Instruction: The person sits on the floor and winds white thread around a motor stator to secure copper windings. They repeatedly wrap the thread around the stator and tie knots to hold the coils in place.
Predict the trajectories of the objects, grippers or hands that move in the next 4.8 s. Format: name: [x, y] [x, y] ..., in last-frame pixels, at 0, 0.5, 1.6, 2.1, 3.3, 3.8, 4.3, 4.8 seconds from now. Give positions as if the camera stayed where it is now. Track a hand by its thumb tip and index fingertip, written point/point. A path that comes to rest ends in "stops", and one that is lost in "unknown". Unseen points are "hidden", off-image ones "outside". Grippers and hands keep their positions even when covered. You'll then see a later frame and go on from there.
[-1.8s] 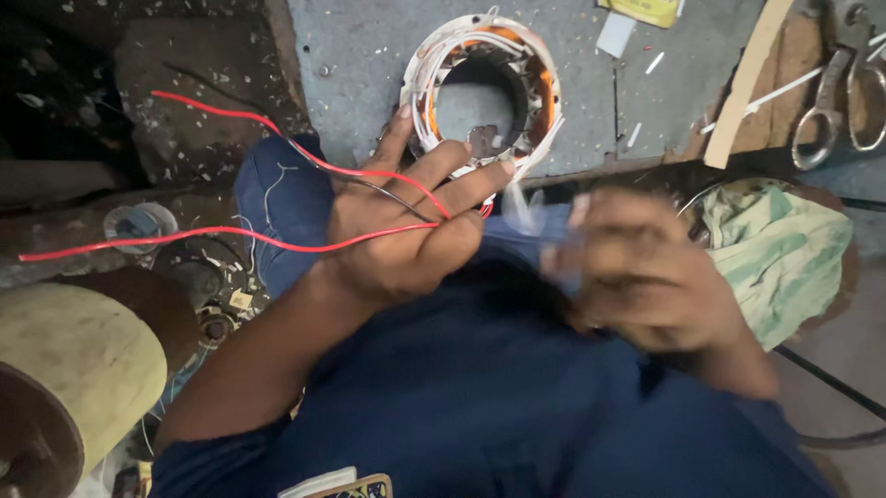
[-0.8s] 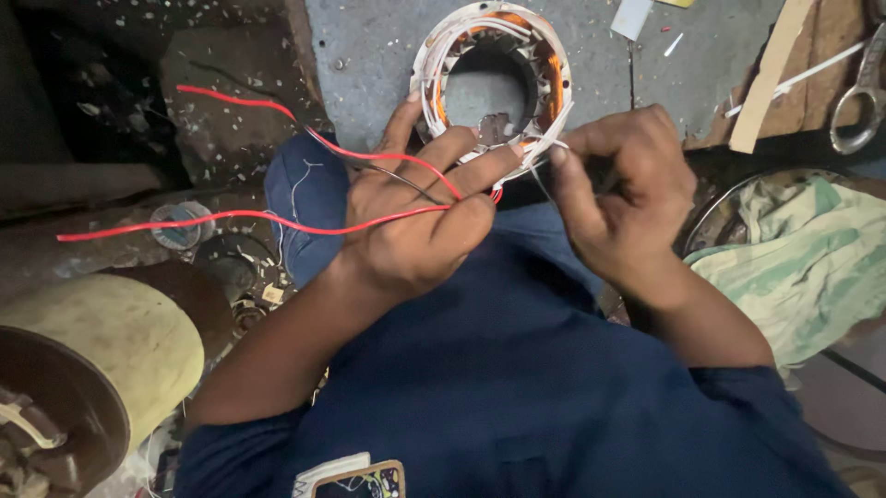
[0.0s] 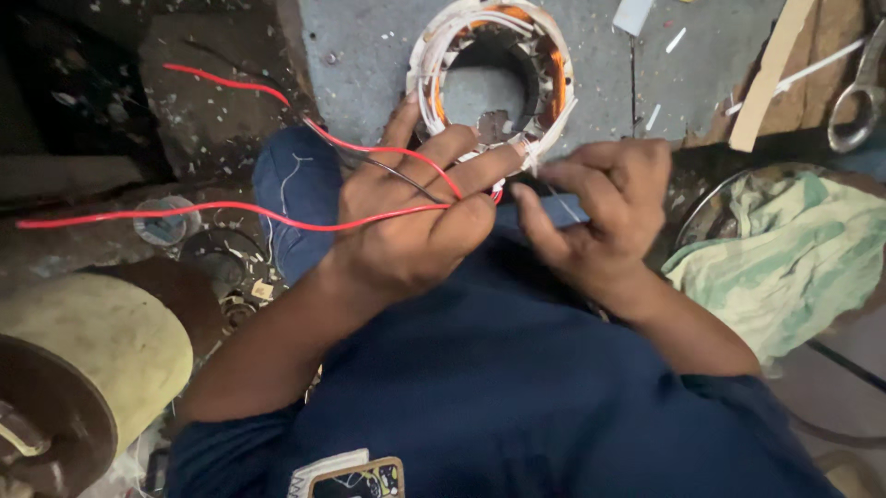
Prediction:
white binding thread: [551, 191] [539, 178] [537, 171] [551, 199] [546, 183] [519, 177] [541, 178] [512, 179]
left hand: [487, 196]/[459, 209] [481, 193]/[456, 213] [483, 190]/[462, 210] [486, 189]/[463, 208] [486, 189]/[465, 210] [489, 192]/[475, 198] [496, 179]/[485, 175] [482, 167]/[433, 187]
right hand: [521, 183]/[544, 171] [546, 204]/[555, 216] [548, 192]/[559, 180] [572, 231]/[574, 221] [551, 204]/[559, 205] [601, 247]/[583, 245] [636, 244]/[626, 256] [658, 204]/[605, 222]

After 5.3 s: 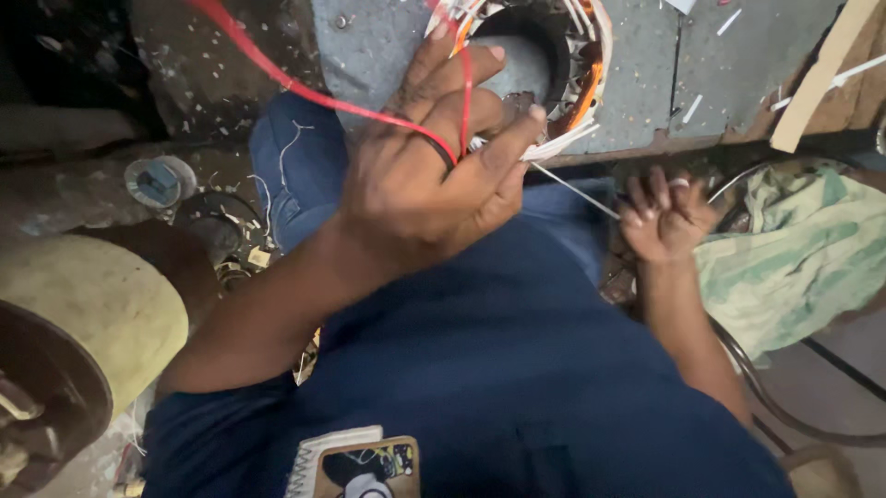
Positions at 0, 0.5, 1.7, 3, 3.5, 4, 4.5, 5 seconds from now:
motor stator with copper windings and red leads: [523, 66] [520, 59] [556, 81] [509, 56] [511, 54] [517, 52] [506, 51] [517, 46]
white binding thread: [574, 191] [601, 199] [635, 114] [528, 143] [592, 150] [616, 162] [550, 178] [714, 203]
left hand: [502, 153]/[535, 117] [511, 159]/[541, 119] [530, 165]/[535, 108] [481, 151]/[543, 119] [520, 161]/[544, 125] [529, 149]/[542, 128] [491, 140]/[475, 129] [513, 137]/[482, 91]
right hand: [705, 180]/[683, 189] [696, 204]/[685, 189] [625, 154]/[613, 123] [523, 145]/[543, 119] [703, 175]/[637, 202] [751, 240]/[680, 246] [654, 258]/[626, 265] outside

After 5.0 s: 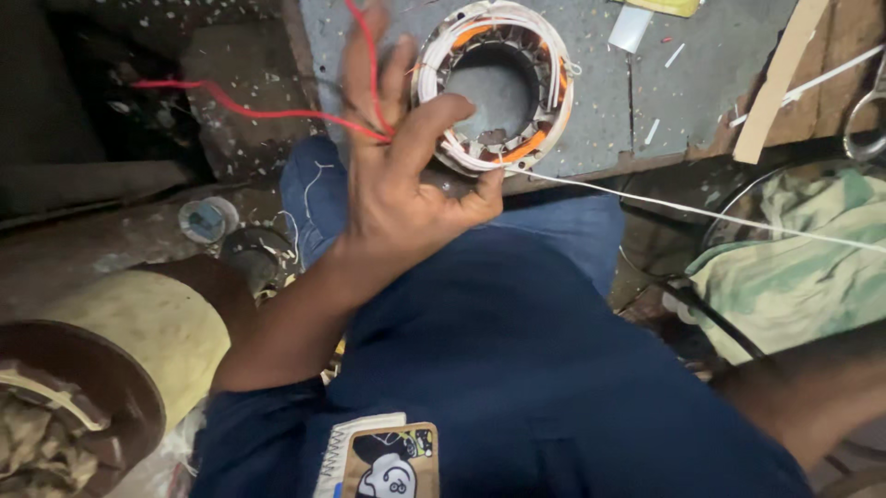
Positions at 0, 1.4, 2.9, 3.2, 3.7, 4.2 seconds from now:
motor stator with copper windings and red leads: [491, 90] [531, 95] [512, 89] [504, 90] [508, 93] [513, 89]
white binding thread: [692, 210] [576, 152] [625, 170] [625, 166] [615, 178] [520, 173]
left hand: [496, 164]/[465, 128] [484, 165]/[480, 140] [500, 157]/[501, 92] [490, 151]/[353, 73] [491, 153]/[464, 66] [493, 157]/[516, 141]
right hand: [874, 217]/[856, 217] [625, 130]/[615, 114] [664, 79]/[661, 52] [656, 64]/[662, 28] [607, 106]/[602, 86] [520, 161]/[538, 103]

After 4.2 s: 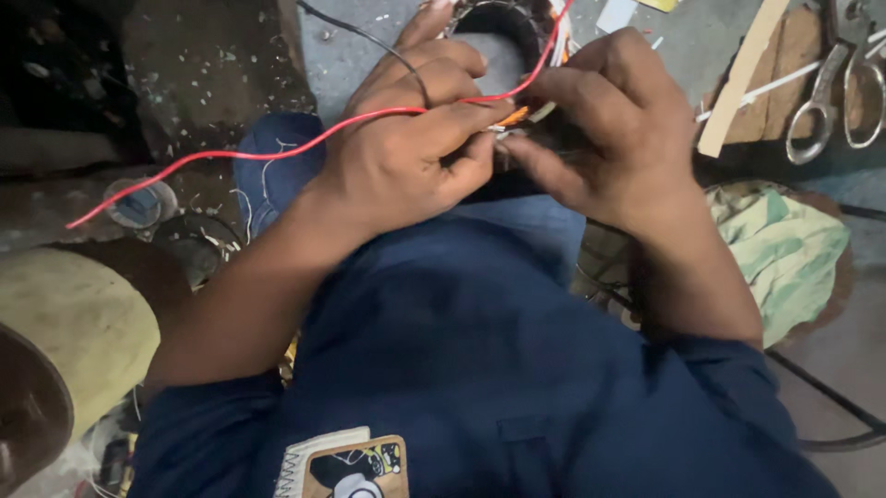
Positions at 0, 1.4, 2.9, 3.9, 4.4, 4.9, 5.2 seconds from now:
motor stator with copper windings and red leads: [504, 58] [488, 56] [459, 56] [475, 54] [532, 86] [534, 78] [492, 42]
white binding thread: [507, 144] [543, 148] [494, 145] [606, 174] [582, 185] [575, 270] [524, 166]
left hand: [479, 129]/[504, 111] [485, 158]/[517, 119] [451, 175]/[467, 123] [480, 135]/[459, 104] [492, 163]/[484, 138] [494, 148]/[465, 133] [476, 122]/[463, 81]
right hand: [505, 134]/[531, 70] [528, 188]/[555, 160] [571, 139]/[538, 173] [795, 196]/[815, 197] [651, 118]/[666, 118] [575, 127]/[578, 113] [559, 133]/[545, 119]

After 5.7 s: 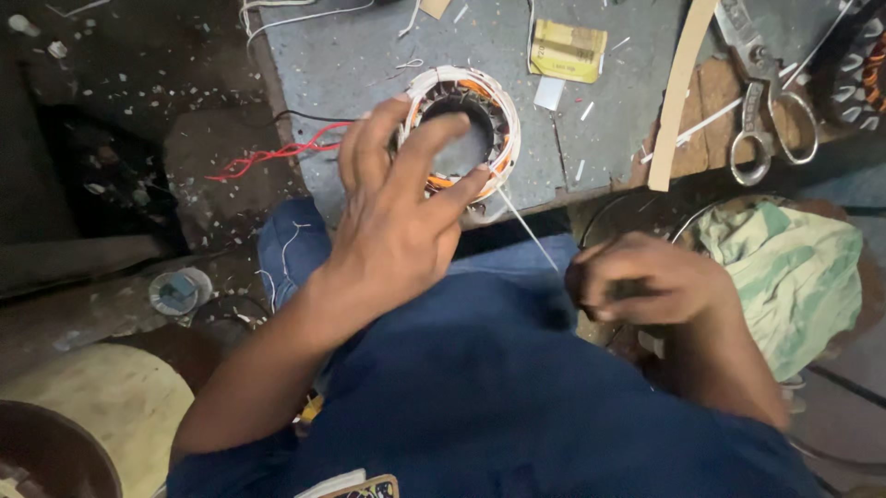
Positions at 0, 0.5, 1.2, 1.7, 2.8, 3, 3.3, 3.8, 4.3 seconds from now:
motor stator with copper windings and red leads: [458, 136] [457, 134] [457, 133] [455, 133] [457, 132] [455, 132] [456, 131] [485, 155] [484, 149]
white binding thread: [527, 230] [502, 201] [512, 196] [510, 195] [540, 221] [657, 230] [517, 221] [535, 194] [522, 216]
left hand: [454, 213]/[480, 175] [445, 204]/[481, 177] [455, 211]/[483, 181] [474, 215]/[485, 183] [468, 198]/[459, 183] [470, 194]/[459, 175] [465, 194]/[440, 161] [466, 203]/[451, 198] [462, 201]/[443, 204]
right hand: [587, 318]/[580, 307] [518, 179]/[514, 163] [511, 216]/[518, 202] [574, 239]/[559, 246] [735, 255]/[703, 266] [877, 243]/[871, 247] [625, 226]/[628, 219] [575, 178]/[566, 175] [548, 174]/[510, 156]

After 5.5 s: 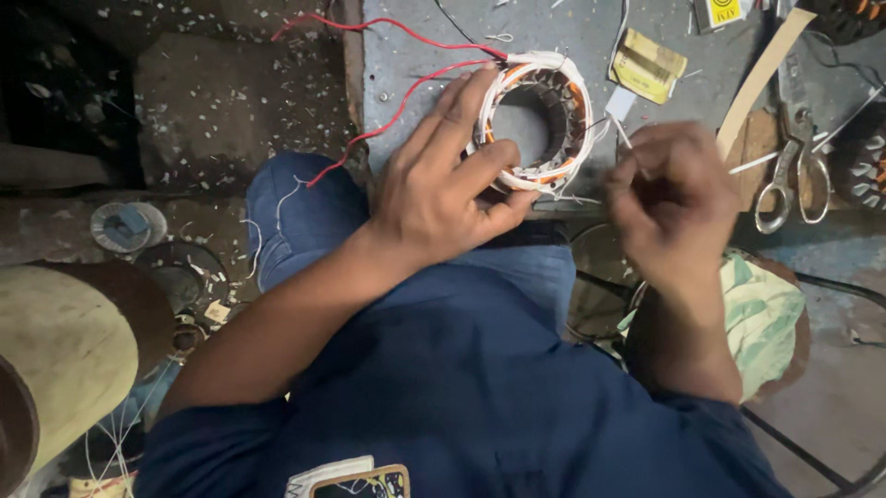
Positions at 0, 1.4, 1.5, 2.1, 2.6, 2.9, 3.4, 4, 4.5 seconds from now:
white binding thread: [620, 136] [586, 255] [557, 252] [539, 214] [538, 201] [535, 200] [543, 197] [577, 202] [555, 209]
left hand: [527, 186]/[507, 146] [512, 197]/[548, 173] [515, 195]/[552, 172] [511, 187]/[552, 162] [507, 189]/[549, 164] [505, 192]/[548, 166] [503, 189]/[552, 163] [528, 203]/[549, 165] [507, 197]/[543, 156]
right hand: [599, 171]/[619, 161] [667, 475]/[659, 456] [592, 391]/[590, 375] [564, 180]/[568, 174] [587, 221]/[575, 206] [566, 182]/[558, 179] [541, 214]/[559, 204] [644, 271]/[613, 279] [622, 291]/[602, 295]

